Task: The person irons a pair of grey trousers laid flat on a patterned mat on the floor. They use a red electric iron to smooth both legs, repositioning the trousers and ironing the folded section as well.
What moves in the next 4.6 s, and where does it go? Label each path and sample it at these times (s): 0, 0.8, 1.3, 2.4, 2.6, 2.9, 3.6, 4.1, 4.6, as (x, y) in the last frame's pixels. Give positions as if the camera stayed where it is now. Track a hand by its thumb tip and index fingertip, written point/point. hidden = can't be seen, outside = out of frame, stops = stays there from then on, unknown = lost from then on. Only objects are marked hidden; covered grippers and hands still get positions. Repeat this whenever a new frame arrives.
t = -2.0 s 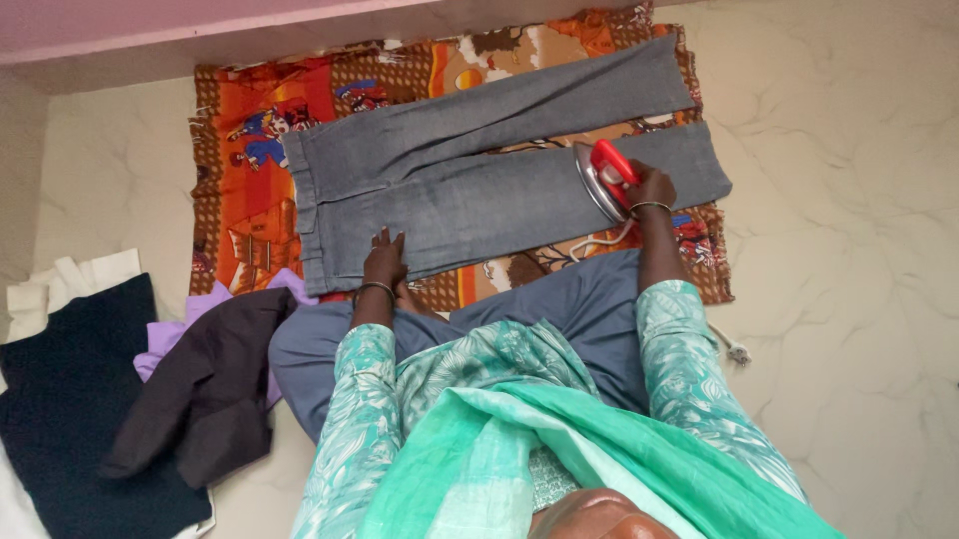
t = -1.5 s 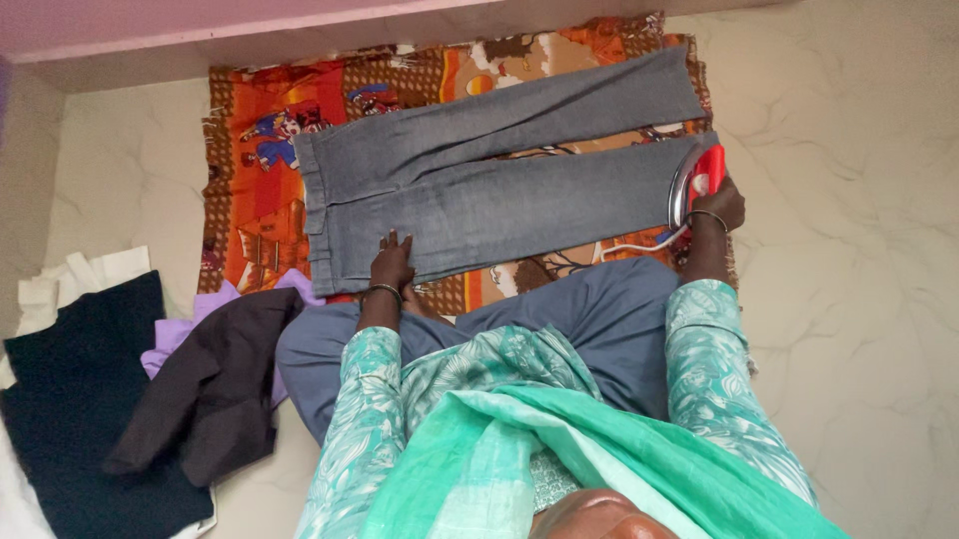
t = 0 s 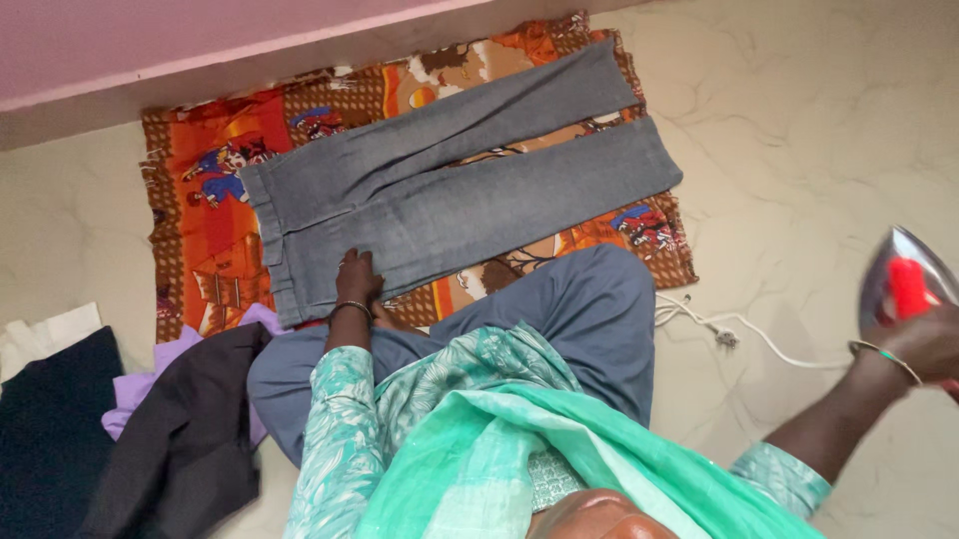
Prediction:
grey trousers: (450, 214) (450, 214) (450, 214) (450, 214) (450, 214) (450, 214) (450, 214) (446, 200) (459, 188)
left hand: (383, 279)/(371, 256) (378, 277)/(368, 253) (381, 276)/(371, 252) (391, 277)/(378, 258) (392, 277)/(378, 256) (392, 278)/(378, 259) (321, 188)/(298, 165) (334, 152)/(312, 114) (337, 177)/(337, 158)

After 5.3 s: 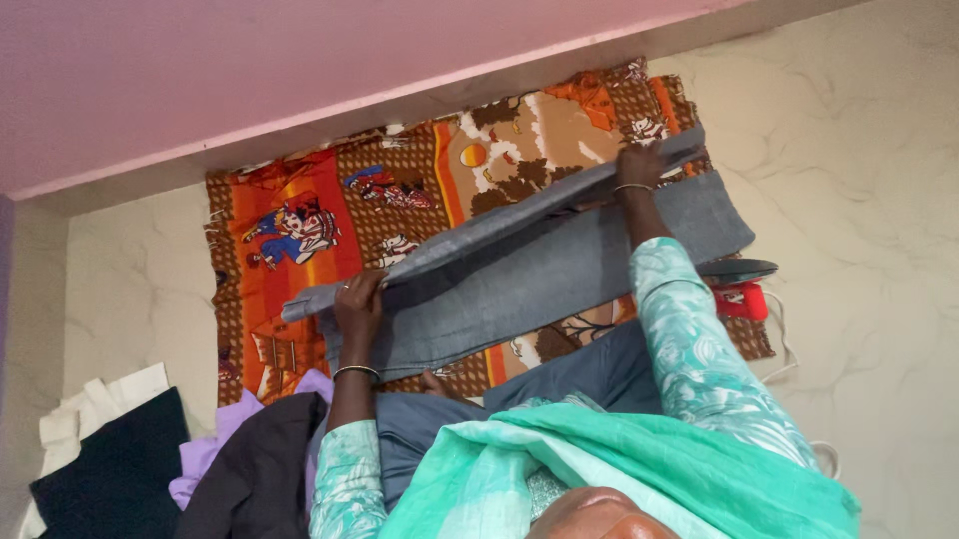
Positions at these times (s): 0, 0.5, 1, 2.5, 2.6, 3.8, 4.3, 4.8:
red electric iron: (739, 290) (739, 290) (739, 290) (634, 210) (584, 210) (607, 178) (616, 200) (617, 211)
left hand: (383, 287)/(385, 278) (402, 339)/(403, 330) (413, 354)/(413, 346) (427, 322)/(413, 304) (426, 321)/(411, 304) (422, 328)/(405, 310) stops
right hand: (621, 154)/(623, 153) (673, 209)/(674, 205) (681, 203)/(681, 190) (634, 215)/(646, 193) (586, 210)/(592, 182) (596, 203)/(607, 178) (607, 233)/(607, 203) (723, 229)/(724, 213)

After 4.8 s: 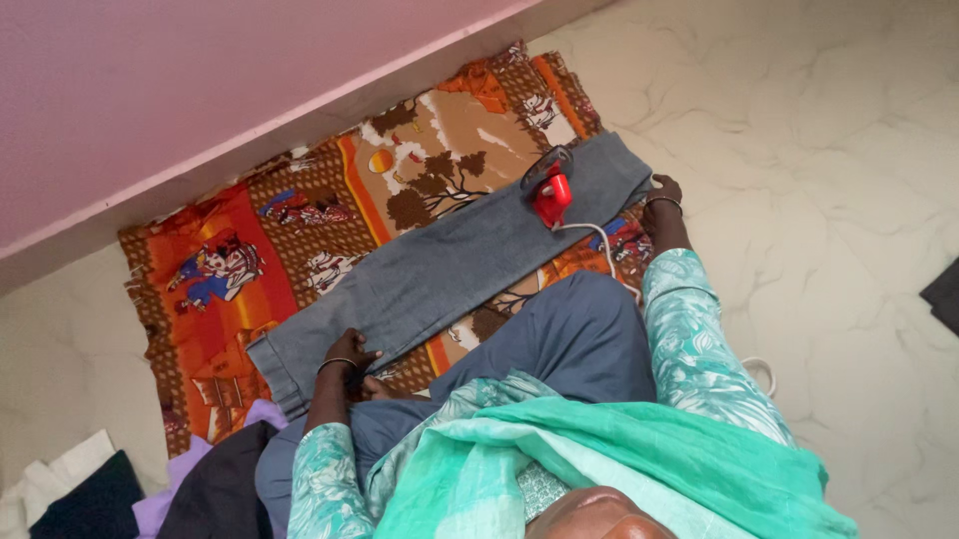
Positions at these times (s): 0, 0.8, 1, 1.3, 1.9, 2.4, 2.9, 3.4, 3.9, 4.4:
red electric iron: (550, 187) (550, 187) (551, 193) (555, 167) (599, 191) (584, 188) (490, 245) (485, 245) (456, 286) (397, 309)
left hand: (386, 354)/(364, 339) (384, 360)/(362, 344) (383, 359)/(361, 344) (385, 353)/(364, 339) (389, 358)/(366, 343) (388, 366)/(352, 321) (386, 356)/(357, 324) (373, 362)/(339, 332) (290, 394)/(248, 390) (305, 398)/(287, 386)
right hand: (652, 188)/(650, 172) (641, 190)/(655, 168) (560, 230)/(568, 198) (553, 188)/(562, 170) (608, 206)/(608, 170) (584, 193)/(583, 157) (504, 255)/(483, 226) (497, 252)/(473, 231) (480, 278)/(446, 268) (420, 300)/(388, 295)

